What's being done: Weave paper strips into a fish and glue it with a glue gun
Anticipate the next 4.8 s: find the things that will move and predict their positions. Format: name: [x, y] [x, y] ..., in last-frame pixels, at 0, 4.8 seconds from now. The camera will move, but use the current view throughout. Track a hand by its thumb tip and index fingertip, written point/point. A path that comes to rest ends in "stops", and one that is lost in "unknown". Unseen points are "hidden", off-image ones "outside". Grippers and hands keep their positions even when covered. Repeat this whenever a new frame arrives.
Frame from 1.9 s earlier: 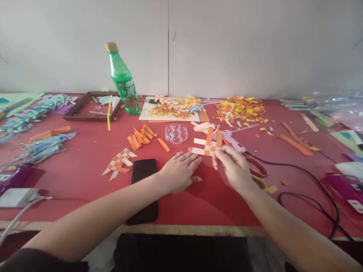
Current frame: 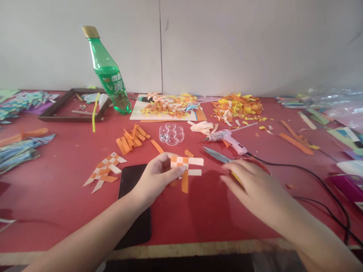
orange and white woven paper fish: [181, 165] [177, 158]
left hand: [185, 166]/[181, 163] [177, 158]/[172, 148]

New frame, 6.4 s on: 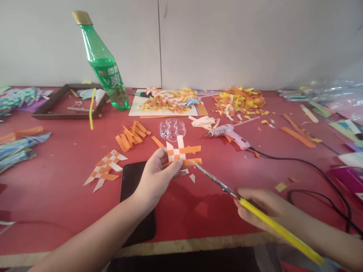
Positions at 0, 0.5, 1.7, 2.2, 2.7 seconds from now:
orange and white woven paper fish: [178, 153] [180, 155] [173, 154] [181, 163] [182, 163]
left hand: [184, 158]/[180, 154] [184, 160]/[181, 157] [181, 154]/[178, 153] [191, 165]/[178, 163] [191, 167]/[182, 164]

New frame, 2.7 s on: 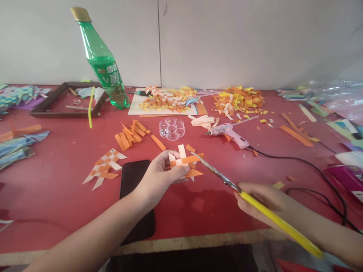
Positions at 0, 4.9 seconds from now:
scissors with yellow and red handles: [241, 193] [243, 210]
right hand: [229, 197]/[248, 208] [238, 224]/[258, 224]

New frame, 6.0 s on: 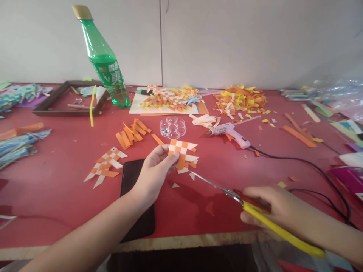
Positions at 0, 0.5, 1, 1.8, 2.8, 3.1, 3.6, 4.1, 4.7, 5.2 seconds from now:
orange and white woven paper fish: [180, 150] [181, 151] [178, 148] [179, 147] [154, 139] [155, 140] [159, 138] [103, 139] [123, 141] [154, 138]
scissors with yellow and red handles: [244, 203] [249, 173] [247, 171] [244, 167] stops
left hand: [179, 152]/[176, 152] [179, 152]/[175, 153] [180, 151]/[176, 153] [184, 152]/[186, 153] [153, 145]/[151, 143] [155, 146]/[153, 144] [158, 143]/[158, 143] [104, 143]/[111, 149] [122, 143]/[128, 147] [151, 139]/[152, 145]
right hand: [235, 213]/[256, 214] [248, 182]/[257, 184] unknown

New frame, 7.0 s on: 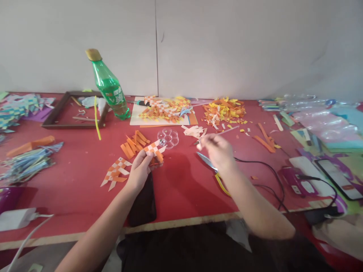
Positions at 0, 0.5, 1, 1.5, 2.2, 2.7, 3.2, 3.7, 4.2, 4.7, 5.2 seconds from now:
orange and white woven paper fish: [154, 150] [155, 152] [155, 152] [144, 148] stops
bunch of orange and white paper offcuts: [201, 142] [223, 114] hidden hidden hidden hidden hidden hidden hidden hidden hidden
clear flower-shaped plastic container: [168, 138] [168, 138] [168, 138] [166, 139] [179, 171] [176, 166] [175, 167] [177, 172] stops
left hand: [153, 152]/[154, 155] [155, 152]/[155, 155] [156, 153]/[156, 156] [146, 150]/[146, 153] stops
right hand: [203, 137]/[201, 138] [217, 114]/[219, 109] [218, 110]/[218, 104] [170, 142]/[168, 141] [188, 168]/[184, 168] [186, 165]/[183, 167] [187, 167]/[184, 170] [183, 170]/[182, 173] [188, 174]/[190, 179] [177, 181]/[180, 185] [176, 167]/[178, 169]

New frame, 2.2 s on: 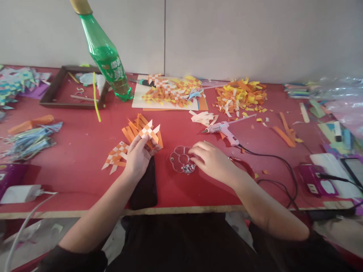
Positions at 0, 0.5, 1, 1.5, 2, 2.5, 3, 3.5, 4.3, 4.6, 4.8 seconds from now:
right hand: [193, 157]/[189, 157] [191, 154]/[187, 156] [192, 156]/[189, 159] [188, 159]/[186, 162] [193, 163]/[195, 168] [180, 169]/[183, 174] [181, 155]/[182, 157] [184, 135]/[183, 139] [173, 162]/[175, 164] [172, 163]/[175, 164] [174, 158]/[179, 160]

